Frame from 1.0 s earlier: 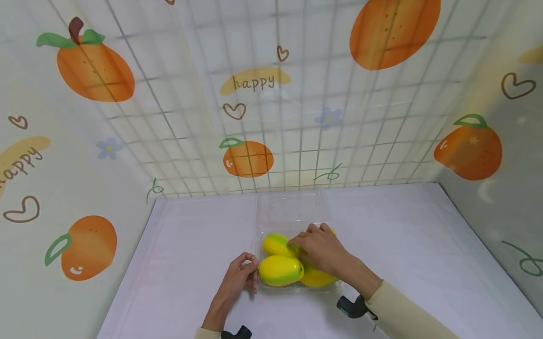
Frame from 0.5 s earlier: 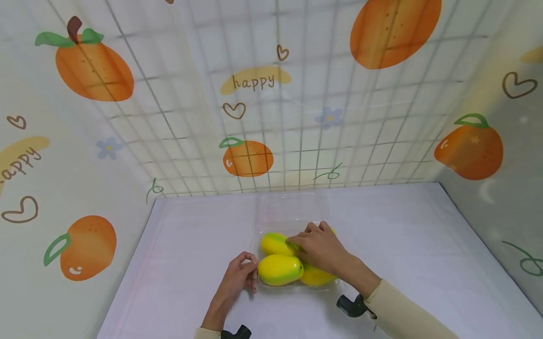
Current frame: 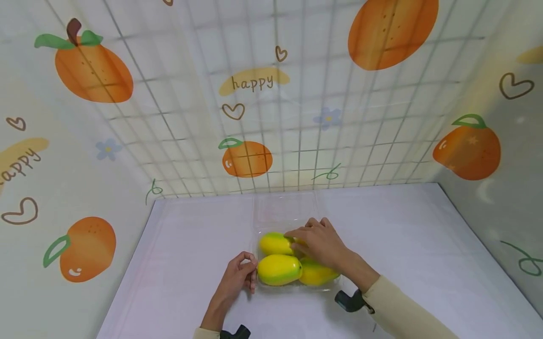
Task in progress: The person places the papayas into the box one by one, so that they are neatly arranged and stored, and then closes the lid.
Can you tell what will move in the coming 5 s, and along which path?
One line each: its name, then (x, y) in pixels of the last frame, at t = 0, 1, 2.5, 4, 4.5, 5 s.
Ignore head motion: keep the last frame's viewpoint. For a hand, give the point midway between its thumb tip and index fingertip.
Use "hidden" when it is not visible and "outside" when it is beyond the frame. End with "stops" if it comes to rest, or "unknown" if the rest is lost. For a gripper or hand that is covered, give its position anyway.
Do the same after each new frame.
left hand: (275, 258) (276, 259) (276, 259) (275, 270) stops
right hand: (304, 240) (298, 228) (299, 253) (341, 198) (336, 202) (340, 197)

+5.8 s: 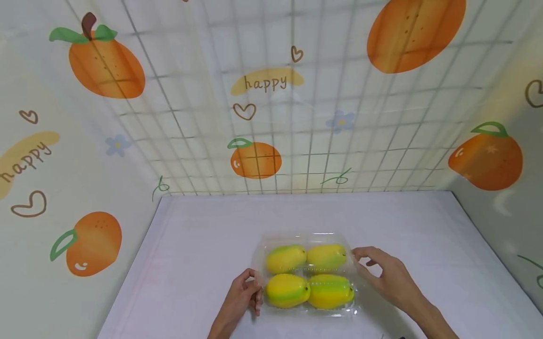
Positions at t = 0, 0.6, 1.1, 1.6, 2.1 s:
clear plastic hinged box lid: (304, 254) (307, 271) (308, 273) stops
right hand: (368, 257) (364, 278) (368, 286) (371, 298) (369, 295)

